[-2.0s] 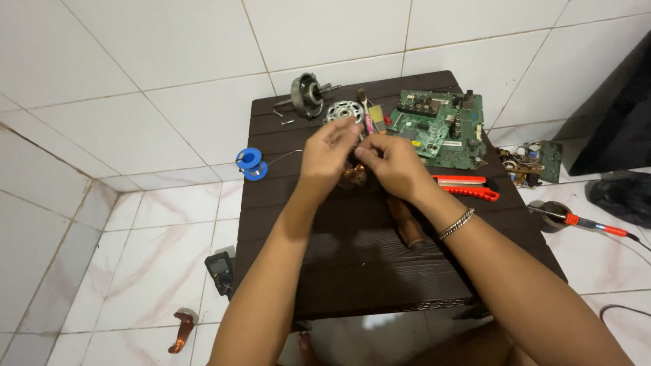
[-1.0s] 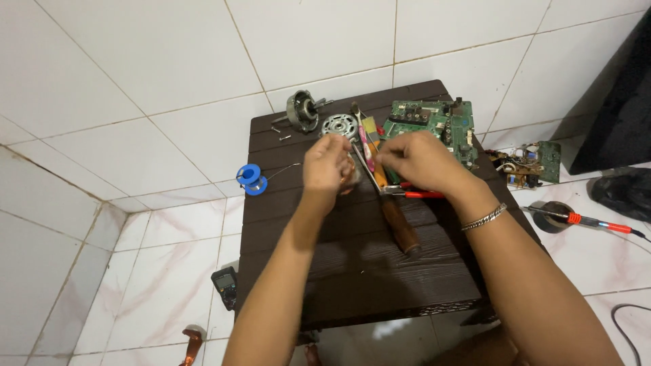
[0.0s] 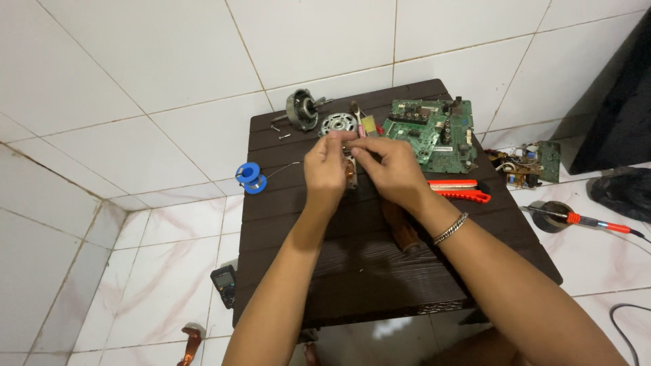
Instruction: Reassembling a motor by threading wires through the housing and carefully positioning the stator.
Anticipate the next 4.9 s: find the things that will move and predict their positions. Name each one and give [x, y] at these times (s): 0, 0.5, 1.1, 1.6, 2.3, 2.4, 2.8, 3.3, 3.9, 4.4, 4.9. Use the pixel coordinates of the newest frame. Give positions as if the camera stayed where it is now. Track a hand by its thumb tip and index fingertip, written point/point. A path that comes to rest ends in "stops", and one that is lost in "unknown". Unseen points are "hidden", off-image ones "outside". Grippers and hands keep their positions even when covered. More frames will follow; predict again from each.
left hand: [336, 133]/[355, 138] [314, 131]/[330, 144] [345, 135]/[346, 156] [330, 134]/[348, 137] [352, 150]/[352, 154] [352, 152]/[352, 154] [335, 150]/[338, 150] [317, 156]/[323, 159] [328, 162]/[332, 163] [330, 169]/[335, 170] [330, 174]/[337, 174]
right hand: [353, 152]/[345, 148] [370, 162]/[366, 164] [371, 140]/[369, 138] [357, 160]/[352, 160] [360, 161]/[359, 166] [360, 163]/[360, 167] [359, 171]/[360, 175] [363, 163]/[364, 165] [363, 164]/[364, 168] [359, 178]/[362, 184] [358, 181]/[360, 186]

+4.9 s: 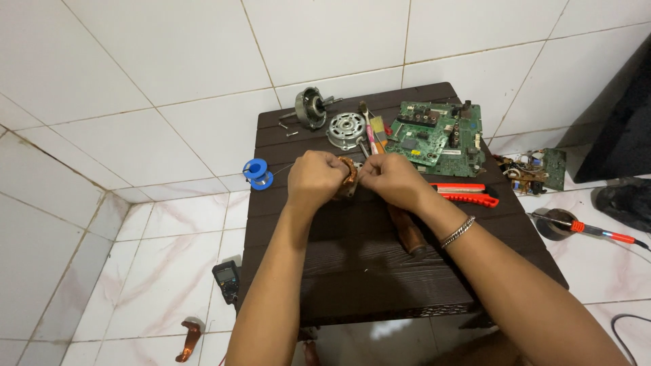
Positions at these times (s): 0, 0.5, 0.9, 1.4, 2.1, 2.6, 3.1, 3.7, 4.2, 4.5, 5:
copper-wound motor stator: [347, 177] [347, 176] [347, 176] [342, 174] [346, 176] [349, 172] [354, 170] [345, 161] [355, 171] [348, 163] [347, 174]
left hand: [337, 171]/[343, 171] [336, 175]/[344, 176] [334, 167]/[340, 167] [317, 143]/[329, 133] [355, 166]/[345, 141] [361, 197]/[344, 142] [368, 195]/[355, 148] [357, 171]/[340, 144] [355, 160]/[352, 159] [335, 133]/[345, 142] [326, 131]/[341, 134]
right hand: [364, 179]/[365, 184] [367, 181]/[368, 191] [376, 178]/[375, 179] [410, 119]/[412, 126] [456, 169]/[460, 144] [629, 192]/[632, 183] [632, 109]/[646, 59] [362, 165]/[370, 174] [361, 157]/[362, 149] [381, 134]/[378, 130] [355, 171]/[354, 169]

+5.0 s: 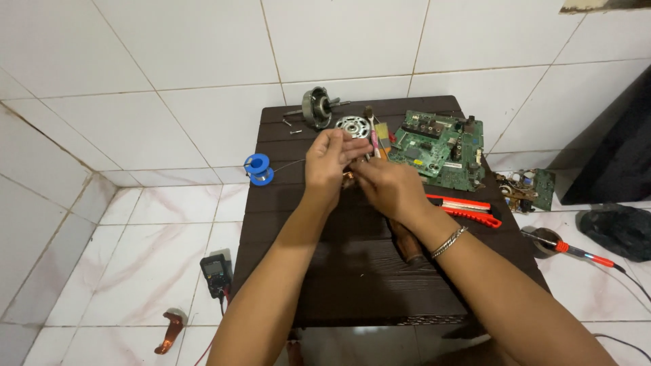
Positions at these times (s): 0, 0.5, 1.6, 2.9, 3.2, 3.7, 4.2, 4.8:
copper-wound motor stator: [350, 177] hidden [361, 169] hidden [358, 168] [361, 169] [354, 168] [350, 168]
left hand: [333, 133]/[348, 137] [362, 138]/[368, 156] [357, 134]/[374, 128] [378, 142]/[377, 140] [341, 132]/[361, 140] [366, 143]/[367, 145] [349, 144]/[346, 152] [338, 147]/[337, 156]
right hand: [359, 175]/[358, 173] [379, 163]/[379, 157] [363, 160]/[362, 145] [372, 159]/[372, 158] [376, 161]/[375, 159] [376, 160]/[369, 159] [373, 160]/[368, 155] [373, 158]/[370, 154]

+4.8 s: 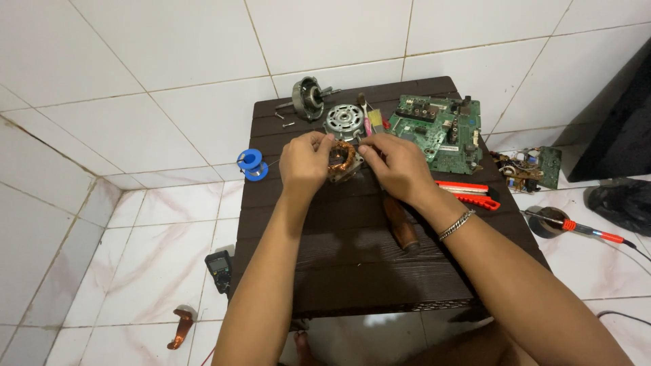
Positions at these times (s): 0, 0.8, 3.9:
left hand: [328, 139]/[329, 147] [338, 147]/[338, 153] [332, 123]/[344, 144]
right hand: [363, 148]/[360, 144] [363, 171]/[364, 167] [619, 10]/outside

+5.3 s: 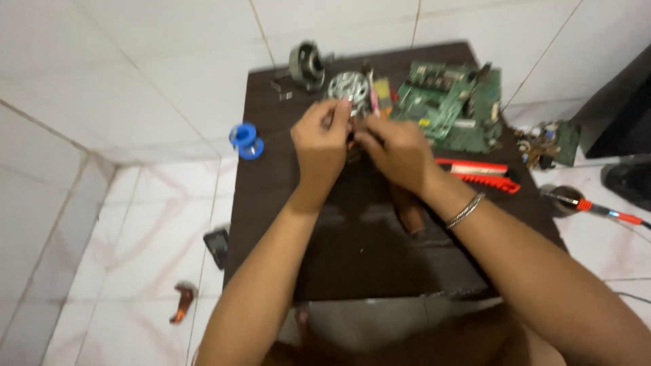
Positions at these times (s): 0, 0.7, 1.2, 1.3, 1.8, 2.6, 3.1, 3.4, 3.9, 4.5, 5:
copper-wound motor stator: [352, 144] [347, 139] [347, 135] [347, 137] [350, 135] [349, 129] stops
thin copper wire strand: hidden hidden hidden [352, 109] [357, 110] [369, 105] [363, 108] [371, 108] [398, 77] [373, 67] [378, 80]
left hand: [346, 98]/[350, 107] [353, 94]/[362, 99] [352, 96]/[350, 86] [354, 99]/[348, 91] [356, 108]/[355, 103] [355, 106]/[359, 104] [351, 102]/[357, 100] [366, 111]/[368, 104] [357, 102]/[360, 104] [326, 78]/[305, 61] [351, 86]/[356, 82]
right hand: [359, 135]/[362, 132] [357, 130]/[356, 124] [359, 123]/[353, 121] [360, 121]/[354, 121] [361, 123]/[354, 121] [382, 117]/[380, 112] [377, 123]/[377, 120] [378, 112]/[374, 110] [444, 53]/[434, 55] [428, 66]/[419, 63] [412, 82]/[404, 76]

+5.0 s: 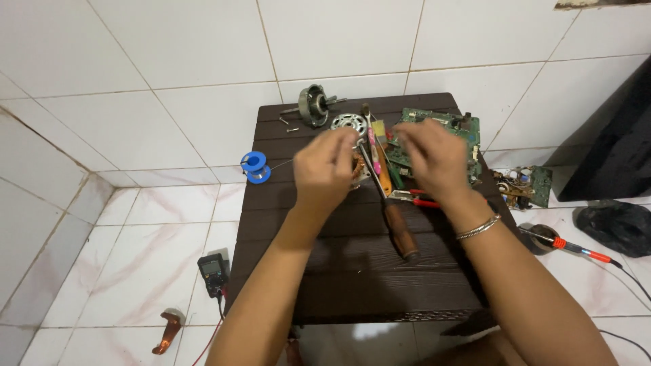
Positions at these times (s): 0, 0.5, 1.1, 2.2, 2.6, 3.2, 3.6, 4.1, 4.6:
thin copper wire strand: [374, 131] [356, 113] [402, 135] [350, 142] [351, 143] [352, 143] [355, 140] [359, 145] [358, 159]
left hand: [353, 135]/[357, 132] [292, 121]/[301, 118] [336, 105]/[345, 89] [345, 138]/[346, 137] [348, 146]/[343, 147] [350, 149]/[345, 145] [341, 148]/[333, 146] [344, 158]/[339, 155] [351, 163]/[346, 158]
right hand: [401, 134]/[395, 129] [420, 114]/[415, 113] [416, 139]/[412, 139] [359, 153]/[355, 155] [356, 152]/[356, 152] [361, 149]/[356, 150] [374, 143]/[367, 143] [377, 140]/[369, 144] [369, 164]/[370, 162]

